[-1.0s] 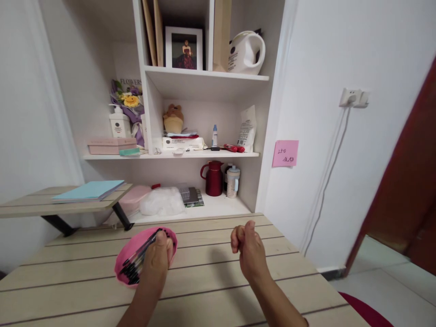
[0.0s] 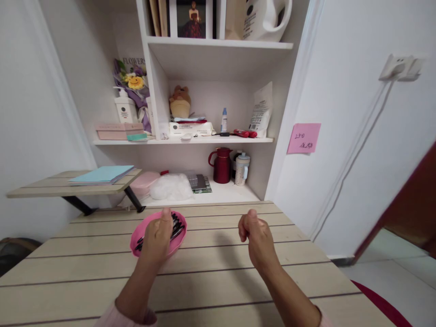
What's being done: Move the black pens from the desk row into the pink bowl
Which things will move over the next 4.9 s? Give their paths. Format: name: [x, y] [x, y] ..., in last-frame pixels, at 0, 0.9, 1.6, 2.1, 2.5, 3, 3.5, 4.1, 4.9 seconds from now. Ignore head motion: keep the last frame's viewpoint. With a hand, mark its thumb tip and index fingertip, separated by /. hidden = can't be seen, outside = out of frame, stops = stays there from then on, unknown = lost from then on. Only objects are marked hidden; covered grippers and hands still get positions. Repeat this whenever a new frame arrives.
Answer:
black gel pen: hidden hidden [231, 293] [234, 290] [231, 295] [233, 283] [233, 285] [234, 290] [225, 287]
left hand: [167, 211]/[167, 237] [157, 229]/[161, 225] [240, 278]/[239, 284] [241, 283]/[241, 282] [237, 279]/[238, 285] [239, 281]/[235, 291] [238, 280]/[237, 293] [240, 285]/[240, 275] [232, 278]/[233, 270]
right hand: [249, 212]/[246, 236] [217, 284]/[210, 289] [240, 241]/[232, 252] [245, 240]/[235, 255] [238, 241]/[230, 254] [237, 243]/[231, 256] [239, 245]/[229, 253] [249, 242]/[237, 249] [242, 241]/[238, 246]

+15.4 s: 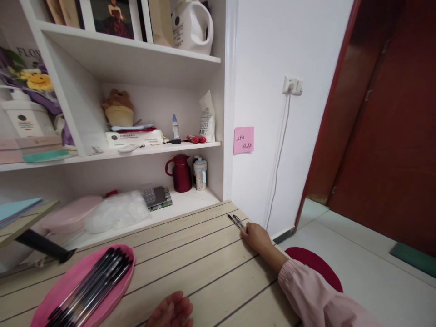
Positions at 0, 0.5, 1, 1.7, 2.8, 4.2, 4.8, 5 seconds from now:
black gel pen: hidden hidden hidden hidden [198, 325] outside stops
right hand: [245, 233]/[247, 234] [245, 233]/[247, 234] [246, 238]/[248, 238] outside [194, 264]/[195, 285] [188, 280]/[198, 289] [189, 278]/[195, 287] [191, 275]/[192, 284]

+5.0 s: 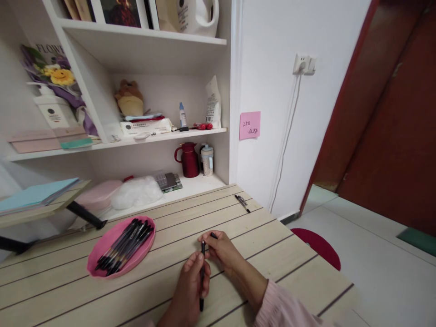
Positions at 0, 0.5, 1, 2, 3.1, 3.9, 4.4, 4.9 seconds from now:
black gel pen: [202, 276] [203, 278] [203, 278] [219, 242] [215, 251] stops
clear and black pen cap: [213, 235] [213, 237] [221, 230] [234, 235] [227, 206] [223, 214] [231, 201] [233, 202]
left hand: [205, 254]/[207, 260] [206, 255]/[208, 261] [205, 255]/[211, 261] [217, 230]/[215, 227] [217, 235]/[215, 240] stops
right hand: [202, 234]/[202, 242] [200, 236]/[204, 242] [209, 227]/[207, 229] [225, 238]/[226, 240] [227, 208]/[228, 207] [225, 200]/[222, 202] [236, 205]/[234, 205] [238, 203]/[236, 203]

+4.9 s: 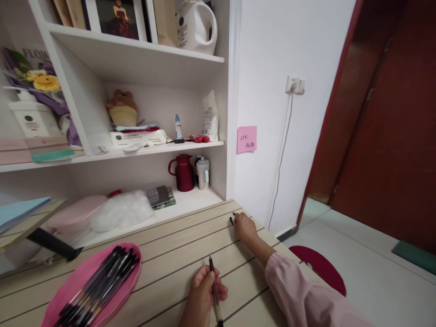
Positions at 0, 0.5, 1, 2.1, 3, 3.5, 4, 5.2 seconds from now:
black gel pen: [215, 292] [216, 294] [216, 294] [212, 272] [238, 230] [237, 227] stops
left hand: [217, 270]/[216, 275] [217, 270]/[216, 274] [217, 270]/[217, 274] [208, 266]/[206, 258] [212, 266]/[212, 261] stops
right hand: [238, 223]/[236, 224] [245, 232]/[242, 233] [245, 231]/[239, 231] [230, 296]/[229, 298] [243, 236]/[243, 237] [243, 236]/[244, 237] [244, 235]/[245, 235] [247, 228]/[244, 229]

